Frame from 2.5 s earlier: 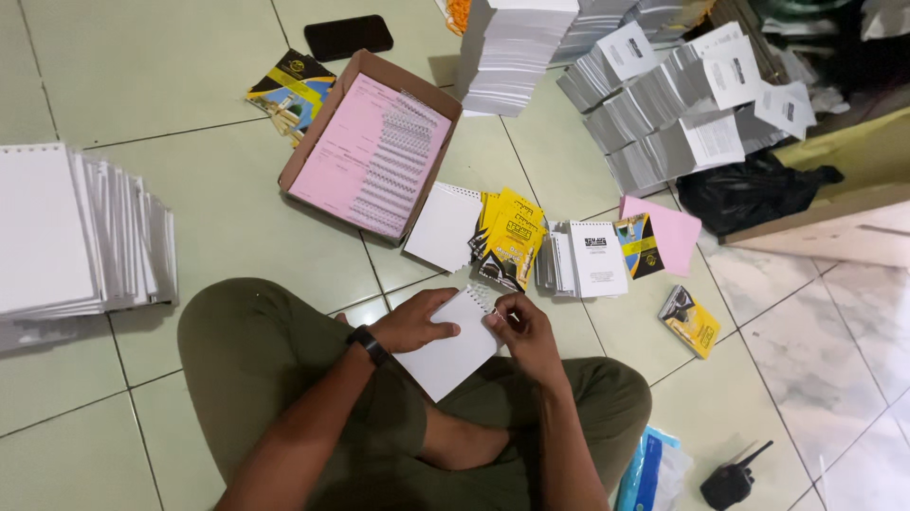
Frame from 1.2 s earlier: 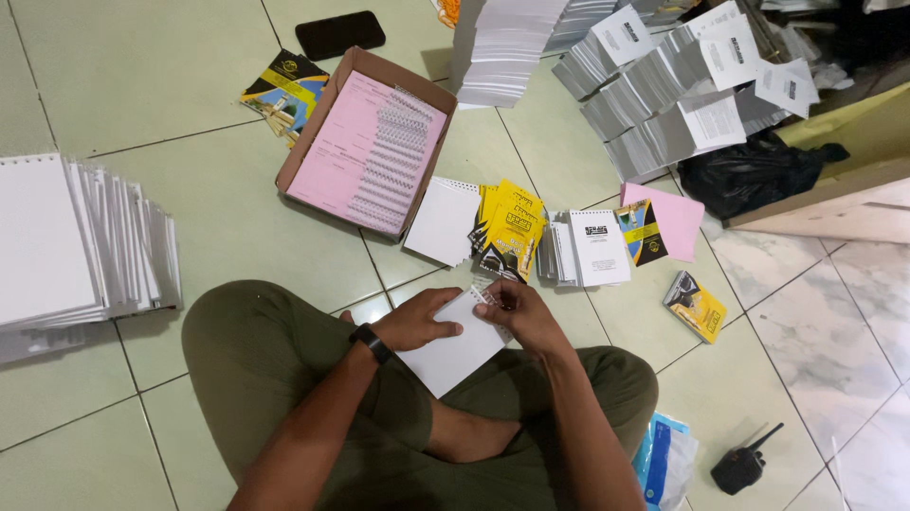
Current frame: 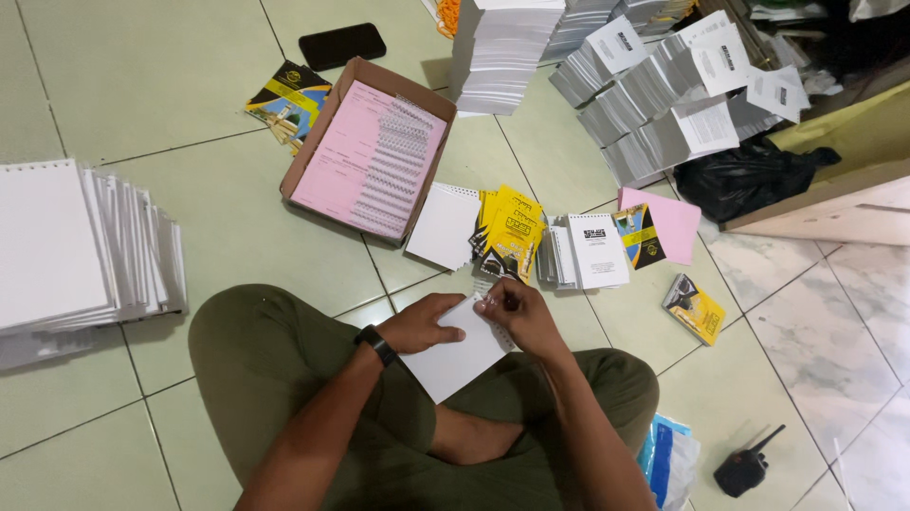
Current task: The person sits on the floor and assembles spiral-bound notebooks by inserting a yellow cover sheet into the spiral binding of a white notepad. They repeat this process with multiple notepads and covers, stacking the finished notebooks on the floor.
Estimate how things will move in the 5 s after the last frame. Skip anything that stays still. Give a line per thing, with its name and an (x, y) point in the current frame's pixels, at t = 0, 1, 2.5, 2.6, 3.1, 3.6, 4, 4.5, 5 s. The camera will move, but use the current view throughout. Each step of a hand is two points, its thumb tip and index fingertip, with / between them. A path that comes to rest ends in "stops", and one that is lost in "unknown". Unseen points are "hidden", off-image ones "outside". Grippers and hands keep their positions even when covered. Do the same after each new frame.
white spiral notepad: (454, 351) (443, 324) outside stops
white notepad with printed logo: (597, 251) (597, 251) (597, 251) (597, 251) (600, 248) (603, 249) (606, 248) (462, 286) (444, 284)
left hand: (467, 333)/(479, 315) (443, 313)/(448, 284) outside outside (394, 304)/(397, 291) (385, 305)/(388, 291) (403, 303)/(413, 281) (447, 295)/(445, 268) (433, 292)/(428, 269)
right hand: (477, 308)/(484, 303) (485, 316)/(488, 301) (317, 310)/(313, 289) (399, 295)/(396, 278) (602, 261)/(639, 249) (600, 272)/(631, 256) (599, 274)/(634, 254) (465, 306)/(472, 288) (460, 300)/(457, 288)

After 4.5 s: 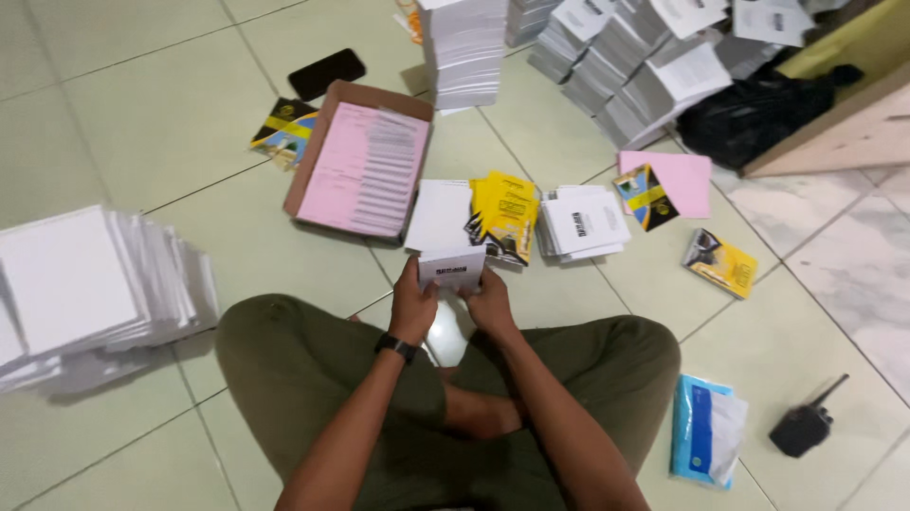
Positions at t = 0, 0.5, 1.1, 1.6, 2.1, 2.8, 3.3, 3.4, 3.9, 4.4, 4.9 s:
white notepad with printed logo: (452, 271) (439, 272) (438, 276) (440, 284) (433, 254) (433, 259) (432, 261) (431, 261) (418, 260) (350, 230) (365, 236)
yellow cover sheet: (509, 219) (509, 219) (509, 219) (509, 219) (508, 216) (506, 213) (503, 211) (502, 216) (436, 250) (368, 227) (389, 233)
left hand: (435, 280)/(430, 256) (425, 280)/(419, 261) (429, 282)/(415, 273) (431, 285)/(423, 277) (427, 249)/(424, 234) (431, 258)/(432, 244) (430, 258)/(431, 243) (430, 257)/(431, 242) (417, 238)/(417, 230) (344, 227)/(330, 221) (359, 227)/(349, 217)
right hand: (457, 290)/(463, 271) (455, 286)/(452, 275) (455, 294)/(456, 280) (454, 302)/(455, 287) (506, 262)/(503, 241) (509, 240)/(512, 248) (497, 243)/(502, 251) (502, 245)/(506, 254) (434, 284)/(420, 272) (427, 255)/(419, 235) (454, 217)/(454, 208)

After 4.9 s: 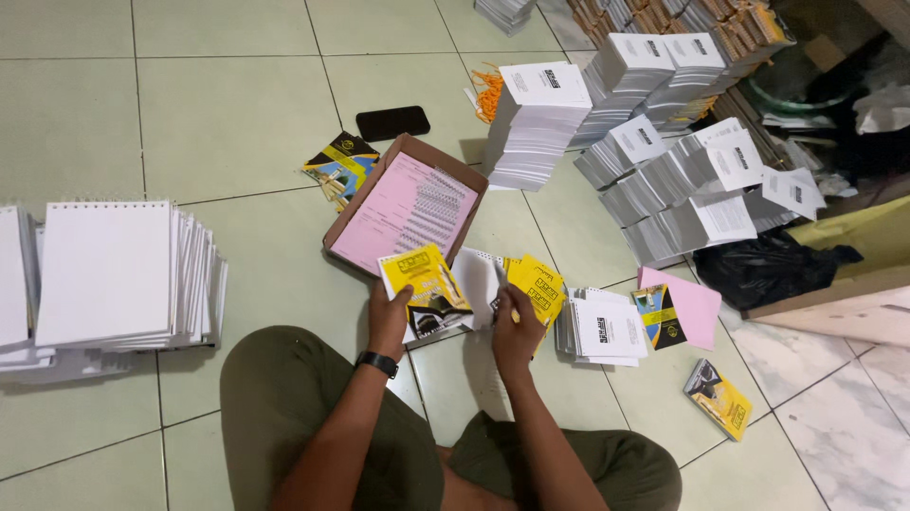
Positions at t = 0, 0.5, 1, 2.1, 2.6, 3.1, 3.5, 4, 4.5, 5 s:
white notepad with printed logo: (424, 298) (462, 331) (451, 334) (464, 342) (460, 340) (439, 323) (442, 330) (476, 380) (482, 385) (481, 397)
blank white punched sheet: (479, 285) (461, 329) (451, 332) (463, 342) (460, 339) (439, 323) (442, 330) (477, 380) (483, 385) (482, 397)
white spiral binding wire: (500, 370) (500, 370) (500, 370) hidden hidden (490, 370) (499, 381) (518, 346) (505, 343) (508, 365)
left hand: (412, 283)/(402, 270) (458, 323)/(454, 300) (433, 337)/(419, 317) (454, 335)/(448, 314) (454, 329)/(444, 306) (431, 318)/(419, 300) (433, 322)/(418, 302) (478, 365)/(473, 356) (493, 371)/(488, 357) (497, 382)/(489, 354)
right hand: (504, 297)/(507, 289) (469, 345)/(483, 318) (461, 349)/(462, 341) (474, 359)/(475, 333) (475, 353)/(480, 328) (498, 386)/(500, 384) (508, 383)/(509, 365) (530, 359)/(536, 343) (506, 355)/(509, 337) (505, 373)/(511, 364)

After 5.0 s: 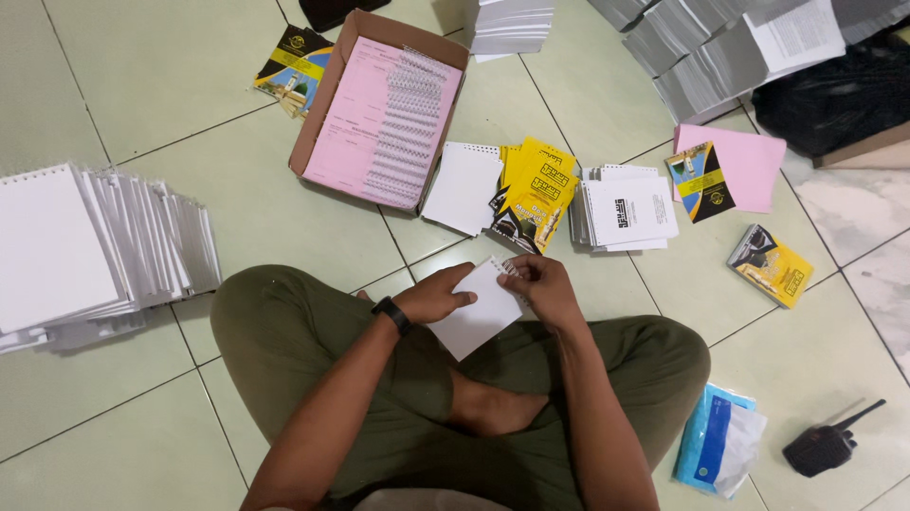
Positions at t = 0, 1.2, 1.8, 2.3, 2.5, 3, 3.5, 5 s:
left hand: (486, 294)/(481, 263) (481, 302)/(483, 272) (477, 300)/(479, 269) (476, 297)/(473, 267) (475, 297)/(474, 265) (477, 293)/(472, 260) (479, 296)/(473, 262) (467, 292)/(470, 267)

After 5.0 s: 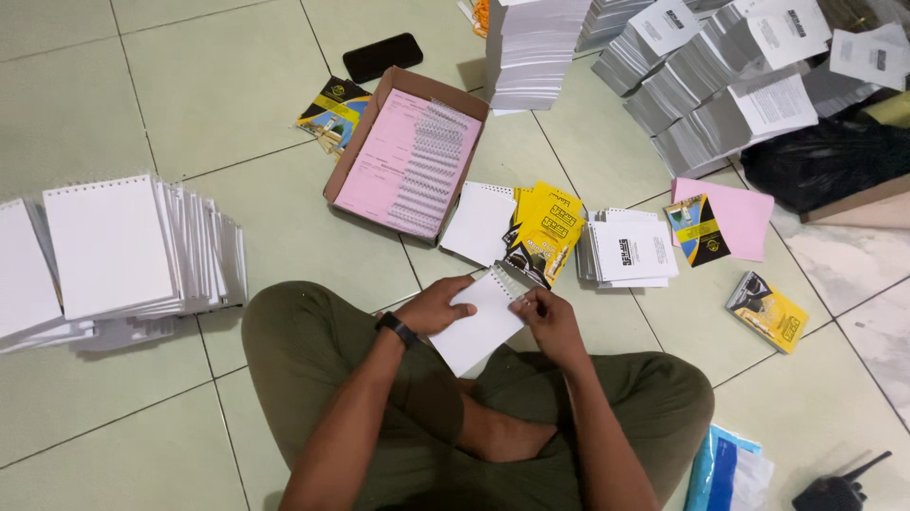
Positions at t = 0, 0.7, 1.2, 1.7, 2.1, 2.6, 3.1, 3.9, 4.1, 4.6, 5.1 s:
right hand: (513, 304)/(520, 309) (516, 306)/(522, 306) (517, 306)/(528, 307) (516, 308)/(521, 307) (513, 297)/(519, 300) (507, 303)/(516, 300) (507, 305)/(510, 294) (509, 314)/(514, 305) (515, 314)/(514, 310) (508, 309)/(521, 295) (515, 308)/(525, 309)

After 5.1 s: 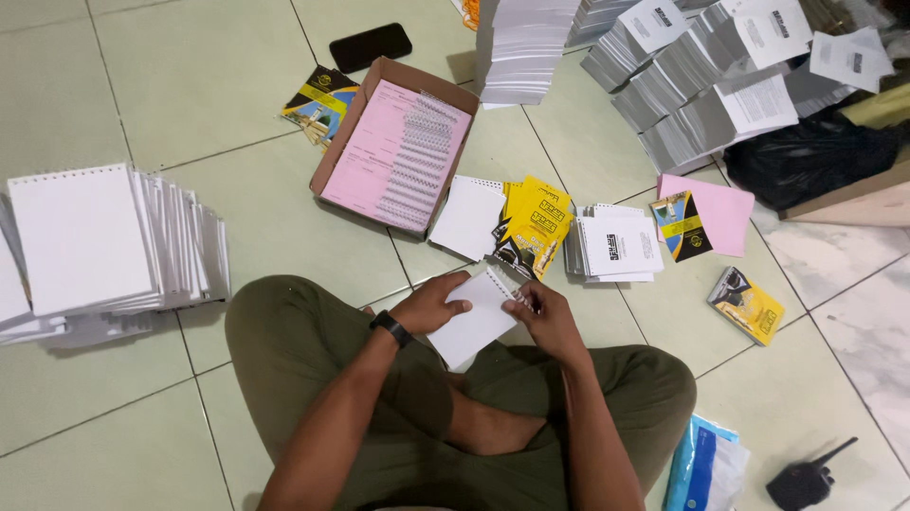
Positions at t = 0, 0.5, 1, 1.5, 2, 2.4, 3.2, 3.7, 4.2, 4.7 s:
white notepad with printed logo: (472, 317) (474, 311) (449, 273) (206, 224) (110, 220) (78, 235) stops
blank white punched sheet: (472, 317) (474, 311) (449, 273) (206, 224) (110, 220) (78, 235) stops
white spiral binding wire: (502, 284) (501, 275) (467, 244) (189, 152) (94, 158) (79, 166) stops
white notepad with printed logo: (620, 244) (620, 244) (620, 244) (620, 244) (620, 244) (620, 244) (618, 253) (591, 267) (528, 289) (524, 294)
left hand: (478, 305)/(479, 278) (471, 302)/(475, 285) (407, 270)/(405, 253) (82, 301)/outside (71, 271)/(22, 243) (348, 298)/(362, 290) (411, 295)/(415, 290) (468, 318)/(478, 282) (521, 296)/(509, 269) (515, 297)/(514, 286)
right hand: (506, 304)/(517, 305) (503, 292)/(510, 287) (437, 280)/(457, 244) (138, 264)/(173, 205) (144, 259)/(182, 219) (531, 247)/(547, 228) (615, 258)/(612, 225) (599, 270)/(620, 235) (541, 303)/(548, 287) (536, 306)/(549, 290)

